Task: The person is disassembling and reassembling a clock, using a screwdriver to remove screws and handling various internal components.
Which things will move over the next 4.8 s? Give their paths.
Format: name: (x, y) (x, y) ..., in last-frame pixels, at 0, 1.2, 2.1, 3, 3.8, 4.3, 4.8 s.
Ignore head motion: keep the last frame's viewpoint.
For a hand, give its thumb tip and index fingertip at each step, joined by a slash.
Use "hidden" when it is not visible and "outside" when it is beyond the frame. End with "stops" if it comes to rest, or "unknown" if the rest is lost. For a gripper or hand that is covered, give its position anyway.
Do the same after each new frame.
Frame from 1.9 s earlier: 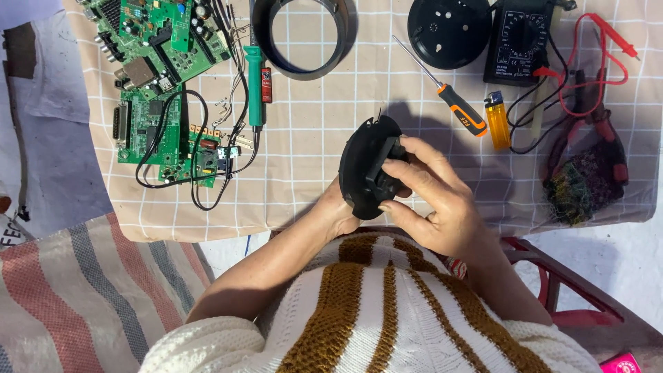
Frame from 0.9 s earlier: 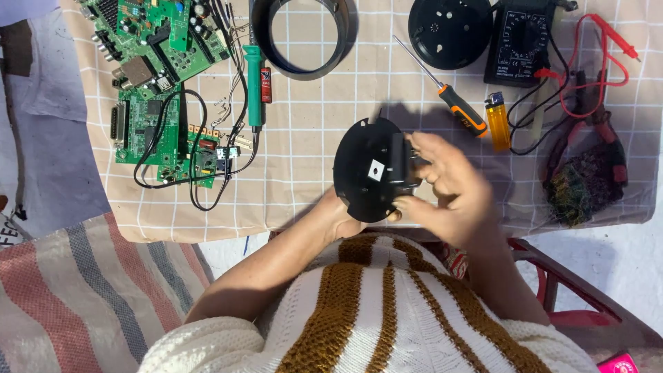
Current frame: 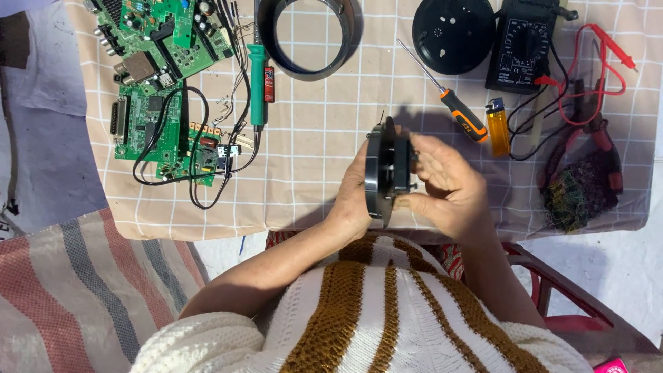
round clock dial with black backing: (380, 172) (382, 171) (384, 146) (386, 135) (382, 133) (386, 134) (394, 133)
black square clock movement: (402, 166) (401, 173) (405, 153) (408, 148) (403, 134) (412, 143) (406, 148)
left hand: (404, 170)/(398, 133) (404, 171)/(398, 154) (411, 154)/(395, 112) (361, 97)/(411, 114) (358, 87)/(409, 107) (375, 108)/(413, 104) (395, 135)/(394, 84)
right hand: (395, 206)/(413, 136) (401, 190)/(419, 146) (408, 163)/(419, 127) (418, 147)/(422, 124) (412, 158)/(409, 140) (398, 178)/(429, 135) (395, 176)/(426, 135)

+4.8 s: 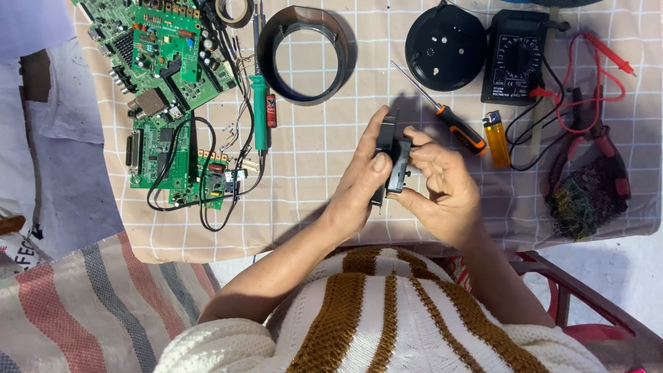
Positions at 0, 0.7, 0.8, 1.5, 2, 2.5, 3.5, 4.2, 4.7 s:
round clock dial with black backing: (385, 153) (372, 163) (368, 161) (362, 160) (358, 168) (379, 150) (383, 176) (339, 128) (329, 123)
black square clock movement: (399, 166) (384, 167) (381, 166) (369, 162) (367, 162) hidden hidden hidden hidden
left hand: (384, 157)/(384, 106) (324, 140)/(387, 129) (316, 135)/(383, 131) (308, 125)/(374, 134) (308, 134)/(370, 140) (356, 154)/(354, 119) (364, 154)/(370, 163) (318, 110)/(320, 106) (303, 111)/(300, 104)
right hand: (391, 193)/(417, 153) (375, 193)/(391, 153) (362, 189)/(382, 146) (363, 196)/(382, 153) (349, 226)/(375, 153) (382, 192)/(395, 143) (419, 165)/(403, 169) (429, 139)/(423, 133) (397, 148)/(391, 145)

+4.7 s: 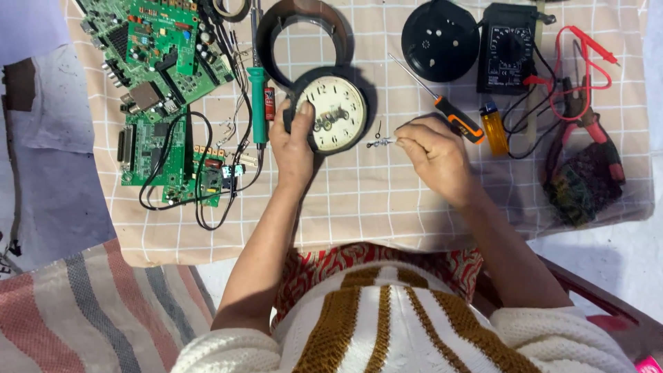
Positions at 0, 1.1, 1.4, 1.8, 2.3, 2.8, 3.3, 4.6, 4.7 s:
round clock dial with black backing: (331, 111) (332, 107) (333, 106) (336, 109) (342, 109) (352, 115) stops
thin straight clock hand: (378, 131) (378, 131) (381, 131) (379, 132) (391, 107) (392, 108) (385, 118) (385, 112) (386, 112)
left hand: (306, 98)/(301, 93) (309, 94)/(309, 88) (310, 94)/(310, 89) (314, 95)/(314, 91) (321, 95)/(324, 97) (331, 100)/(334, 104) (338, 101)/(339, 107) stops
right hand: (400, 135)/(394, 132) (397, 126)/(390, 123) (386, 126)/(379, 126) (387, 132)/(382, 127) (399, 114)/(393, 101) (403, 109)/(399, 100) (392, 114)/(389, 111) (398, 110)/(398, 104) (397, 110)/(398, 104)

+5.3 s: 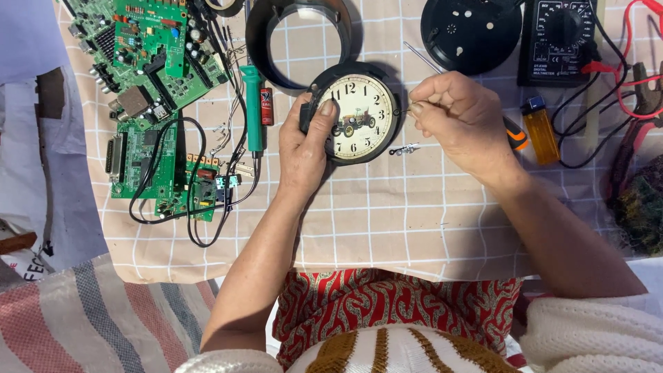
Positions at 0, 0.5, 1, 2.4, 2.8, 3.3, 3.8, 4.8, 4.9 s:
thin straight clock hand: (403, 111) (408, 133) (401, 142) hidden hidden hidden (408, 127) (369, 124) (361, 122)
short ornate clock hand: (404, 150) (404, 150) (404, 150) (413, 136) (411, 146) (408, 158) stops
long ornate clock hand: (402, 150) (402, 150) (402, 150) (402, 150) (402, 146) (403, 147) (410, 139) hidden hidden
right hand: (418, 107)/(418, 97) (419, 131)/(413, 119) (423, 134)/(417, 131) (425, 137)/(412, 132) (420, 148)/(411, 143) (411, 140)/(406, 137) (417, 125)/(418, 121) (394, 122)/(381, 121) (385, 120)/(371, 120)

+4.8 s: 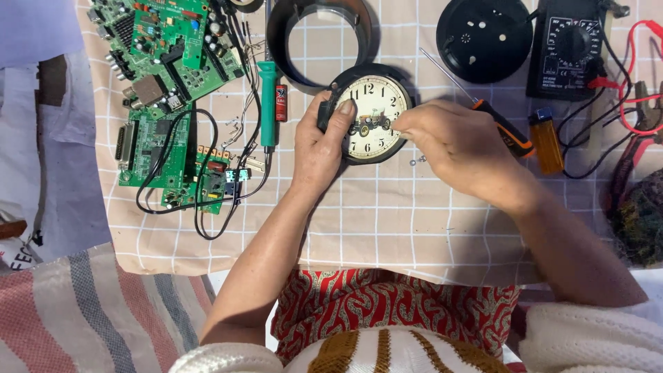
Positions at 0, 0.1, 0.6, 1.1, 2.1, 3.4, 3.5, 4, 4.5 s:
round clock dial with black backing: (371, 115) (369, 115) (367, 114) (371, 116) (366, 117) (373, 125) (374, 125) (366, 117) (354, 112)
thin straight clock hand: (385, 124) (378, 122) (373, 120) (377, 123) (374, 122) (382, 129) (382, 130) (374, 125) (361, 120)
left hand: (349, 97)/(352, 101) (346, 98)/(349, 102) (349, 105)/(347, 99) (363, 125)/(350, 92) (362, 126)/(349, 89) (363, 134)/(353, 94) (363, 136)/(352, 93) (359, 124)/(343, 93) (346, 115)/(329, 94)
right hand: (411, 123)/(398, 122) (402, 121)/(387, 121) (385, 113)/(377, 115) (390, 121)/(381, 120) (382, 125)/(400, 61) (388, 130)/(394, 92) (389, 130)/(394, 92) (395, 118)/(397, 85) (428, 133)/(422, 133)

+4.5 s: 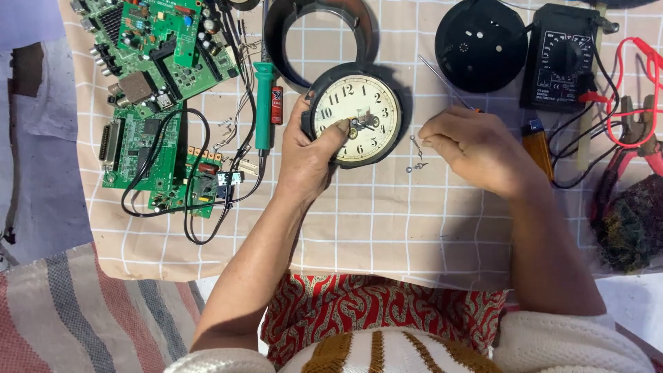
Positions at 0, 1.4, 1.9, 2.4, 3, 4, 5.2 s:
round clock dial with black backing: (354, 116) (362, 118) (374, 125) (376, 126) (378, 128) (379, 129) (383, 136)
thin straight clock hand: (362, 124) (369, 126) (381, 132) hidden hidden hidden hidden
short ornate clock hand: (416, 168) (425, 116) (393, 136) (385, 137) (382, 138) (383, 145) (385, 147)
left hand: (346, 118)/(329, 96) (349, 121)/(337, 94) (360, 125)/(352, 105) (365, 130)/(355, 105) (373, 136)/(358, 104) (371, 139)/(356, 104) (376, 148)/(363, 110)
right hand: (428, 139)/(421, 139) (439, 122)/(440, 119) (402, 135)/(398, 140) (397, 134)/(392, 142) (397, 139)/(390, 148) (411, 123)/(434, 95) (392, 142)/(416, 91)

